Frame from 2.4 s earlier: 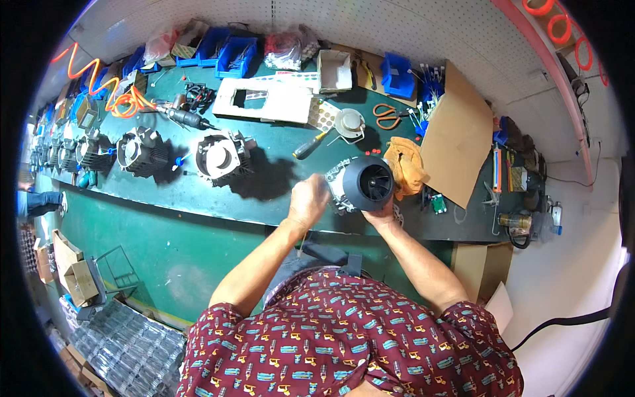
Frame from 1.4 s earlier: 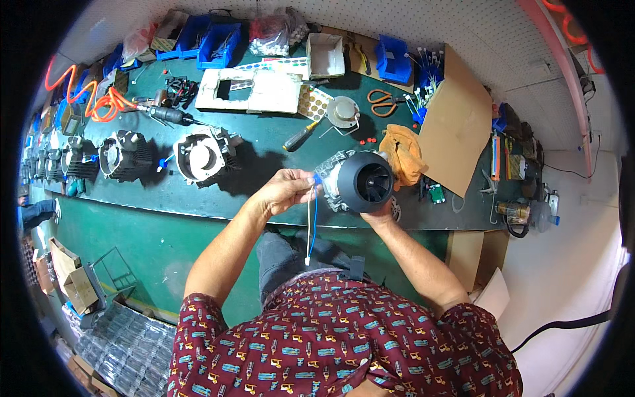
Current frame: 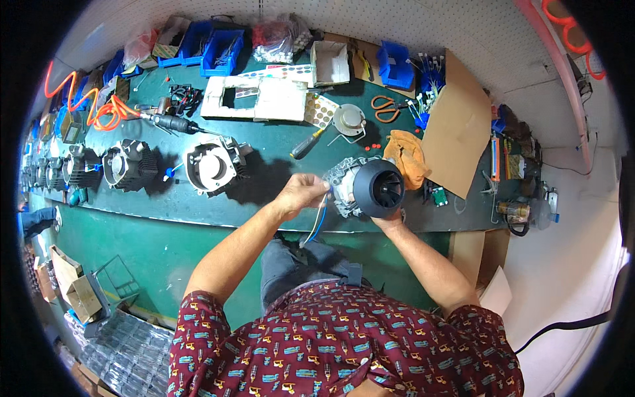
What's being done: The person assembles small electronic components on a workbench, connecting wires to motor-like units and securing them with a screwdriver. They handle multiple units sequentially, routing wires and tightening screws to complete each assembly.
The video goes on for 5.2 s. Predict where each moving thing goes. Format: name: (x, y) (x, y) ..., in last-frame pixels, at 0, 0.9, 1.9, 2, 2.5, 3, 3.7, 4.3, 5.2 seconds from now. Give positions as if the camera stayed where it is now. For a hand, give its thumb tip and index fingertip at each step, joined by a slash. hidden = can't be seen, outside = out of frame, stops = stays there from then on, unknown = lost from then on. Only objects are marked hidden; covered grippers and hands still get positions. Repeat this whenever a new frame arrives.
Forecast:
left hand: (330, 184)/(327, 191) (327, 187)/(325, 182) (188, 190)/(192, 192) (181, 189)/(185, 192) (195, 174)/(197, 179) (213, 159)/(216, 155) (200, 164)/(206, 161) (197, 164)/(203, 162) (192, 172)/(195, 160)
right hand: (379, 182)/(372, 169) (386, 175)/(374, 161) (190, 214)/(198, 211) (172, 209)/(176, 217) (175, 211)/(183, 216) (169, 218)/(181, 224) (231, 147)/(249, 136) (225, 148)/(241, 138) (216, 146)/(233, 134)

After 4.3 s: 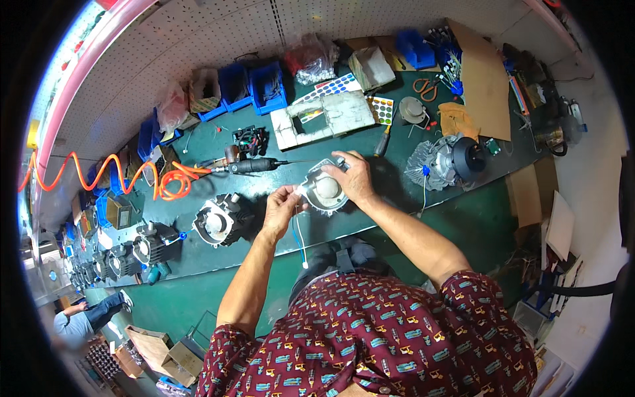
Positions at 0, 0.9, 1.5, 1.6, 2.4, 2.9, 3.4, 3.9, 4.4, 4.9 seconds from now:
finned aluminum housing with wires: (326, 187) (320, 188) (315, 189) (319, 187) (330, 189) (330, 188) (320, 188) (307, 196) stops
left hand: (298, 193)/(302, 189) (294, 202)/(292, 191) (292, 205)/(289, 199) (296, 201)/(294, 197) (310, 197)/(306, 183) (310, 197)/(309, 194) (299, 197)/(296, 192) (284, 208)/(283, 201) (283, 213)/(286, 206) (277, 214)/(281, 214)
right hand: (325, 169)/(334, 156) (318, 170)/(327, 155) (313, 172)/(321, 158) (318, 171)/(328, 156) (333, 166)/(341, 153) (331, 167)/(339, 153) (322, 169)/(331, 155) (308, 180)/(316, 164) (308, 185)/(315, 170) (296, 186)/(304, 170)

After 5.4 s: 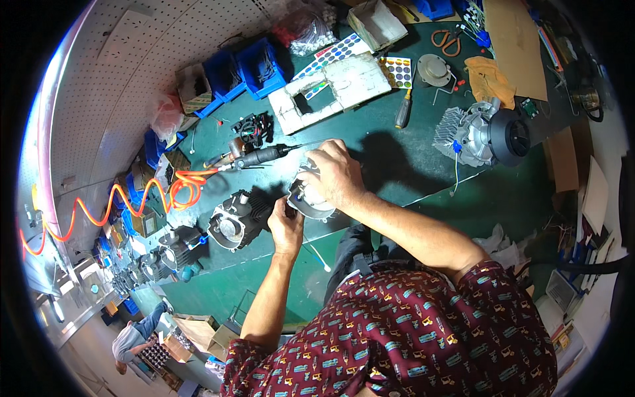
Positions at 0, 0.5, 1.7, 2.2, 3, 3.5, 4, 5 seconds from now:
finned aluminum housing with wires: (316, 192) (314, 193) (327, 192) (335, 183) (332, 180) (315, 184) (312, 187) (311, 190)
left hand: (300, 209)/(290, 198) (298, 208)/(296, 203) (300, 204)/(304, 198) (305, 197)/(305, 196) (310, 200)/(303, 185) (297, 198)/(295, 189) stops
right hand: (304, 176)/(310, 156) (305, 177)/(311, 160) (320, 175)/(326, 154) (333, 163)/(341, 144) (329, 163)/(338, 144) (307, 166)/(317, 148) (300, 169)/(308, 149) (296, 176)/(302, 154)

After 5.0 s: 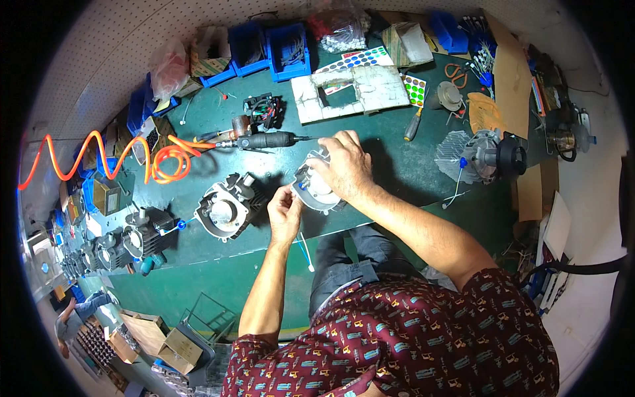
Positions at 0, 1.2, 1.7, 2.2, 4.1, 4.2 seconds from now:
finned aluminum housing with wires: (320, 184) (317, 183) (321, 183) (323, 184) (347, 174) (347, 173)
left hand: (300, 195)/(299, 186) (293, 192)/(297, 193) (302, 195)/(295, 198) (299, 196)/(301, 196) (321, 194)/(313, 195) (321, 193)/(315, 195)
right hand: (313, 165)/(323, 144) (311, 165)/(321, 146) (314, 165)/(325, 145) (316, 166)/(326, 145) (346, 155)/(354, 136) (347, 154)/(354, 136)

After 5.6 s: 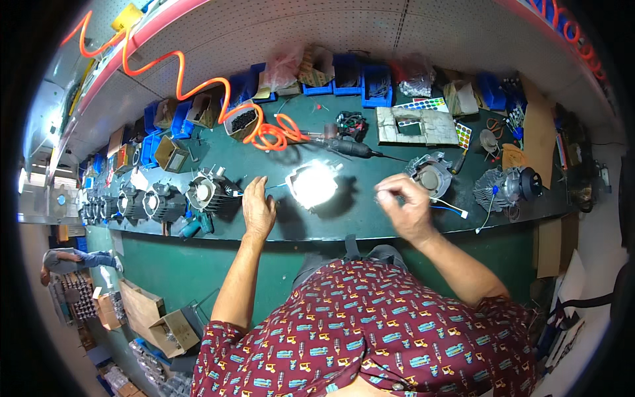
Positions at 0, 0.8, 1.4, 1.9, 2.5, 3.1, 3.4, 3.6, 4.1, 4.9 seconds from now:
finned aluminum housing with wires: (315, 185) (315, 185) (315, 185) (315, 185) (309, 184) (309, 182) (299, 182) (292, 182) (295, 181) (298, 181)
left hand: (268, 198)/(264, 179) (276, 205)/(275, 203) (302, 184)/(299, 182) (298, 184)/(303, 178) (292, 192)/(294, 189) (291, 195)/(292, 194) (281, 193)/(285, 190) stops
right hand: (379, 193)/(381, 191) (265, 221)/(262, 227) (271, 227)/(275, 235) (311, 183)/(318, 179) (321, 171)/(330, 159) (316, 172)/(325, 160) (307, 172)/(313, 157) (300, 171)/(305, 158) (300, 172)/(304, 160) (304, 172)/(310, 161)

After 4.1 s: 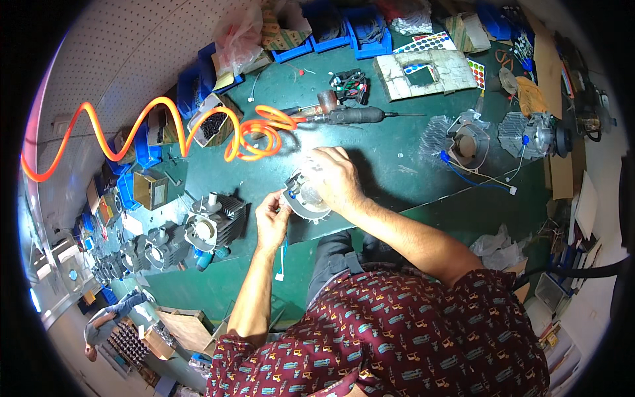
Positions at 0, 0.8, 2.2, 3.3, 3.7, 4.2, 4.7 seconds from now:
left hand: (291, 202)/(289, 192) (291, 201)/(293, 195) (285, 202)/(292, 206) (293, 207)/(290, 196) (290, 207)/(289, 198) (292, 201)/(295, 199) (291, 202)/(290, 203)

